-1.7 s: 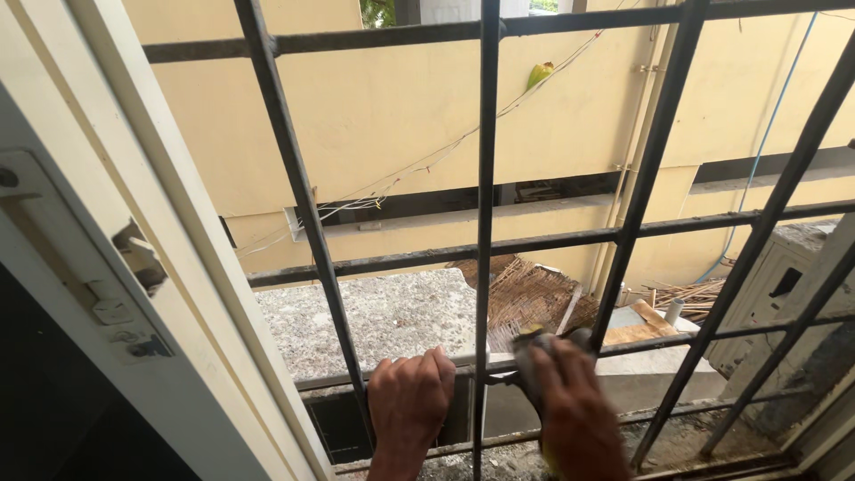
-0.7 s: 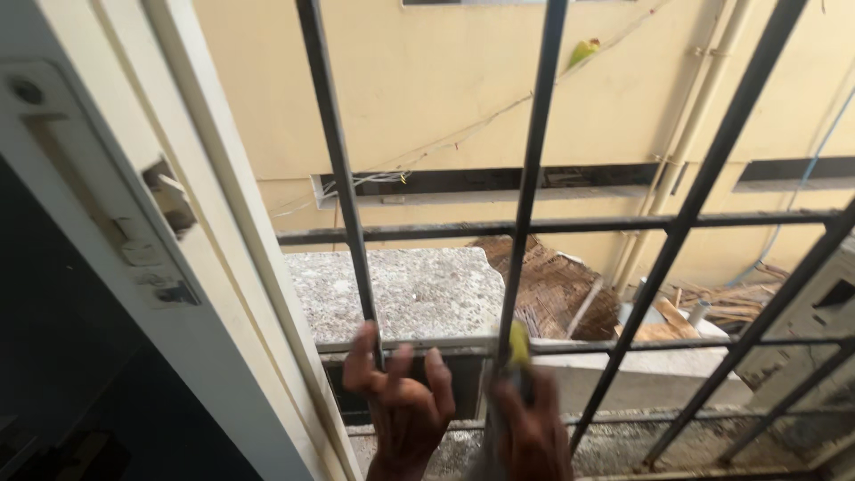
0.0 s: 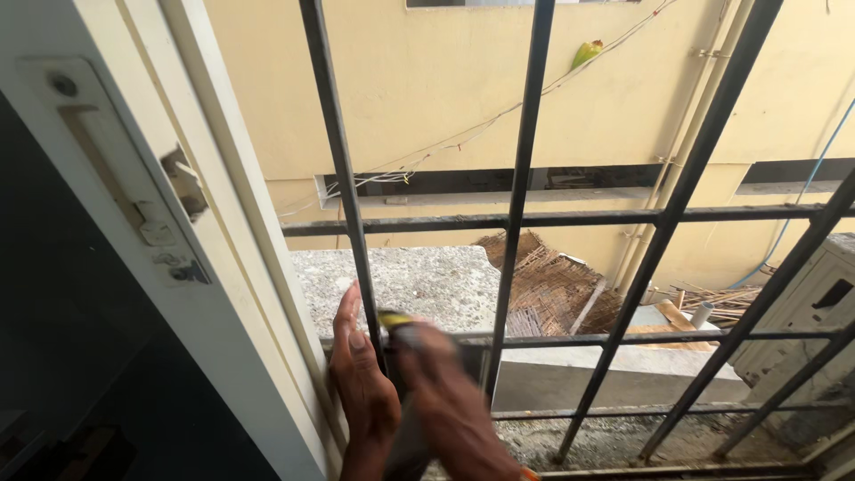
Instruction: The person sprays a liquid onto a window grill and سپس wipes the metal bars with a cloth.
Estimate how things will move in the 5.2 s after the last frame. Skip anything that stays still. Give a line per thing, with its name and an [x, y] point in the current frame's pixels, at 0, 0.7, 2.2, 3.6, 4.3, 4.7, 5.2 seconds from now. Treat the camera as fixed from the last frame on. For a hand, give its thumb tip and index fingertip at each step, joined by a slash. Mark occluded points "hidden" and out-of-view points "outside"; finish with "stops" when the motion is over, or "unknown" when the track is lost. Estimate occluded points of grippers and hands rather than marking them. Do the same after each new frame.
gray and yellow cloth: [409, 367] [474, 402] [504, 432] [490, 401] [482, 429] [480, 422] [498, 352]
left hand: [350, 335]/[352, 285] [385, 329]/[358, 296] [477, 356]/[464, 355] [480, 372]/[472, 341] [475, 368]/[468, 342] [474, 367]/[468, 337] [467, 360]/[462, 346]
right hand: [431, 392]/[411, 343] [489, 404]/[489, 384] [516, 466]/[512, 421] [501, 390]/[502, 371] [479, 413]/[484, 382] [485, 404]/[491, 377] [510, 370]/[519, 323]

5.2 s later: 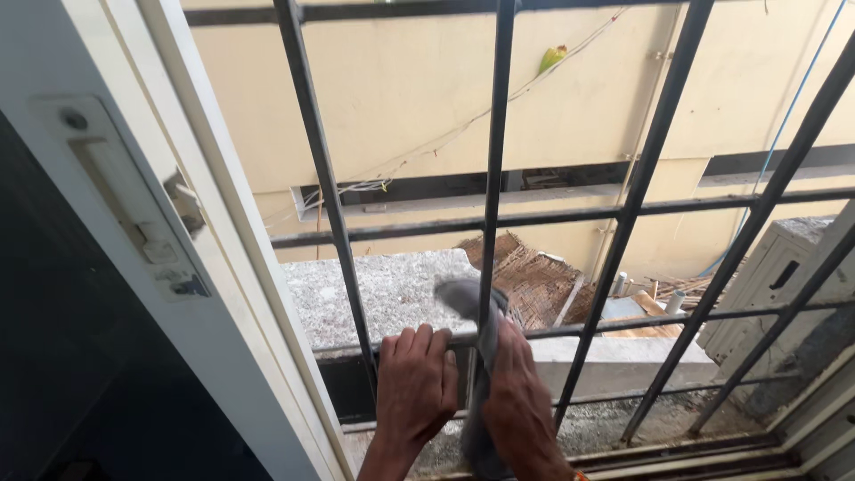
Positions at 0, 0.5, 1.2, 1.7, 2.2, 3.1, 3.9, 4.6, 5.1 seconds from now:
gray and yellow cloth: [480, 347] [476, 363] [479, 401] [480, 287] [485, 349] [522, 317] [553, 280] [569, 371] [529, 347]
left hand: [451, 358]/[446, 344] [450, 352]/[445, 345] [454, 356]/[450, 356] [456, 354]/[449, 358] [455, 340]/[444, 364] [444, 328]/[429, 361] [444, 330]/[434, 366] stops
right hand: [493, 365]/[498, 319] [483, 374]/[487, 327] [495, 341]/[495, 305] [475, 307]/[482, 285] [483, 299]/[473, 307] [550, 261]/[545, 209] [543, 314]/[535, 278] [588, 345]/[605, 303] [519, 368]/[508, 334]

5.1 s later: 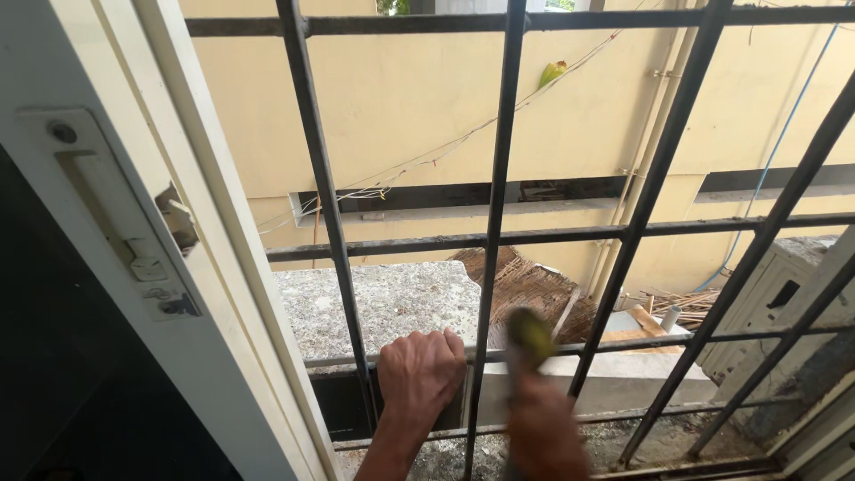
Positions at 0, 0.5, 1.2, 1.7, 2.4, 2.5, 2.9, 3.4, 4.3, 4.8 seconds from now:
gray and yellow cloth: [525, 354] [510, 347] [502, 355] [556, 381] [465, 329] [471, 373] [494, 390] [503, 404] [530, 414] [508, 395]
left hand: [444, 333]/[434, 372] [444, 331]/[433, 366] [445, 332]/[433, 354] [444, 334]/[433, 367] [445, 335]/[437, 372] [445, 337]/[436, 365] [441, 337]/[435, 369] [445, 335]/[436, 364] [443, 339]/[435, 375] [441, 337]/[431, 375]
right hand: [516, 375]/[503, 341] [499, 387]/[494, 349] [517, 352]/[516, 328] [558, 346]/[562, 349] [467, 348]/[482, 333] [486, 357]/[502, 337] [489, 373]/[489, 339] [519, 373]/[506, 340] [542, 374]/[534, 340] [511, 377]/[502, 344]

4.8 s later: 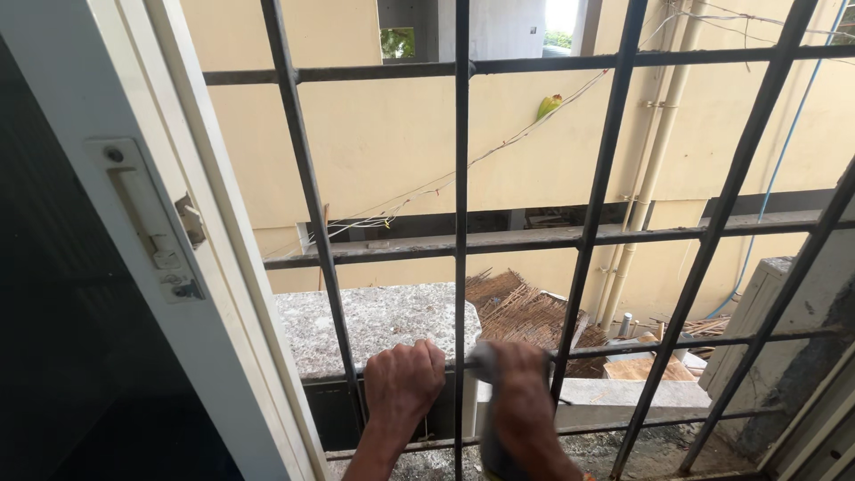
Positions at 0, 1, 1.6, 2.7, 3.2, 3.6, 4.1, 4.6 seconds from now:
gray and yellow cloth: [489, 394] [455, 384] [468, 379] [441, 353] [453, 345] [455, 371] [454, 381] [446, 385]
left hand: [428, 341]/[419, 377] [425, 342]/[420, 360] [429, 345]/[422, 362] [443, 366]/[419, 377] [443, 348]/[417, 367] [431, 340]/[422, 361] [447, 345]/[423, 364] [441, 343]/[419, 358]
right hand: [492, 378]/[484, 347] [471, 368]/[471, 347] [490, 350]/[486, 337] [468, 296]/[464, 287] [472, 267]/[463, 276] [471, 301]/[454, 308] [469, 322]/[457, 314] [466, 331]/[453, 329]

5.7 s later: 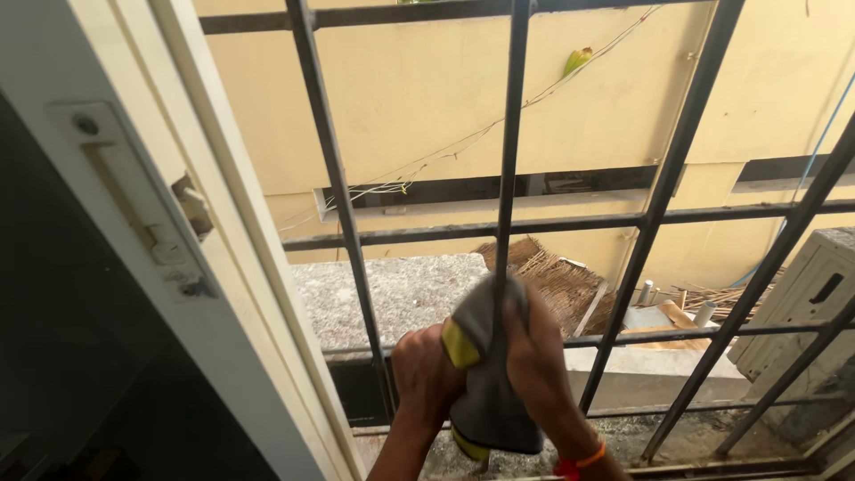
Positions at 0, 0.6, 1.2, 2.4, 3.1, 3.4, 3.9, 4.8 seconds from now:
gray and yellow cloth: [486, 367] [488, 370] [487, 349] [550, 393] [568, 397] [611, 340] [597, 319] [610, 354]
left hand: [477, 332]/[448, 353] [474, 324]/[447, 353] [490, 333]/[444, 353] [449, 323]/[446, 351] [452, 325]/[452, 355] [457, 323]/[452, 346] [554, 348]/[552, 326] [531, 325]/[531, 336]
right hand: [508, 300]/[494, 293] [512, 289]/[491, 294] [519, 250]/[497, 260] [558, 356]/[551, 322] [619, 342]/[620, 319] [624, 299]/[630, 280] [602, 279]/[615, 251] [609, 313]/[606, 285]

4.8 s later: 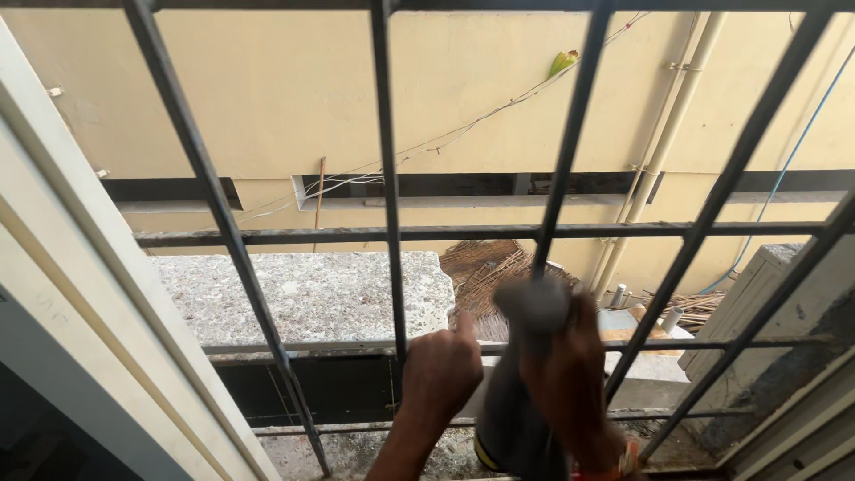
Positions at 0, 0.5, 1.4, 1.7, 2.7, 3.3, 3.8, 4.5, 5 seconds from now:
gray and yellow cloth: [518, 367] [528, 393] [573, 337] [587, 411] [614, 351] [613, 379] [568, 379] [499, 419] [506, 417]
left hand: [464, 332]/[464, 343] [470, 336]/[467, 324] [459, 334]/[460, 331] [461, 333]/[461, 328] [461, 326]/[462, 325] [465, 328]/[466, 325] [473, 331]/[471, 313] stops
right hand: [525, 325]/[520, 297] [533, 385]/[531, 359] [564, 377]/[542, 339] [601, 384]/[591, 335] [603, 360]/[601, 318] [617, 382]/[633, 335] [589, 382]/[574, 337] [503, 413]/[498, 393] [520, 408]/[504, 387]

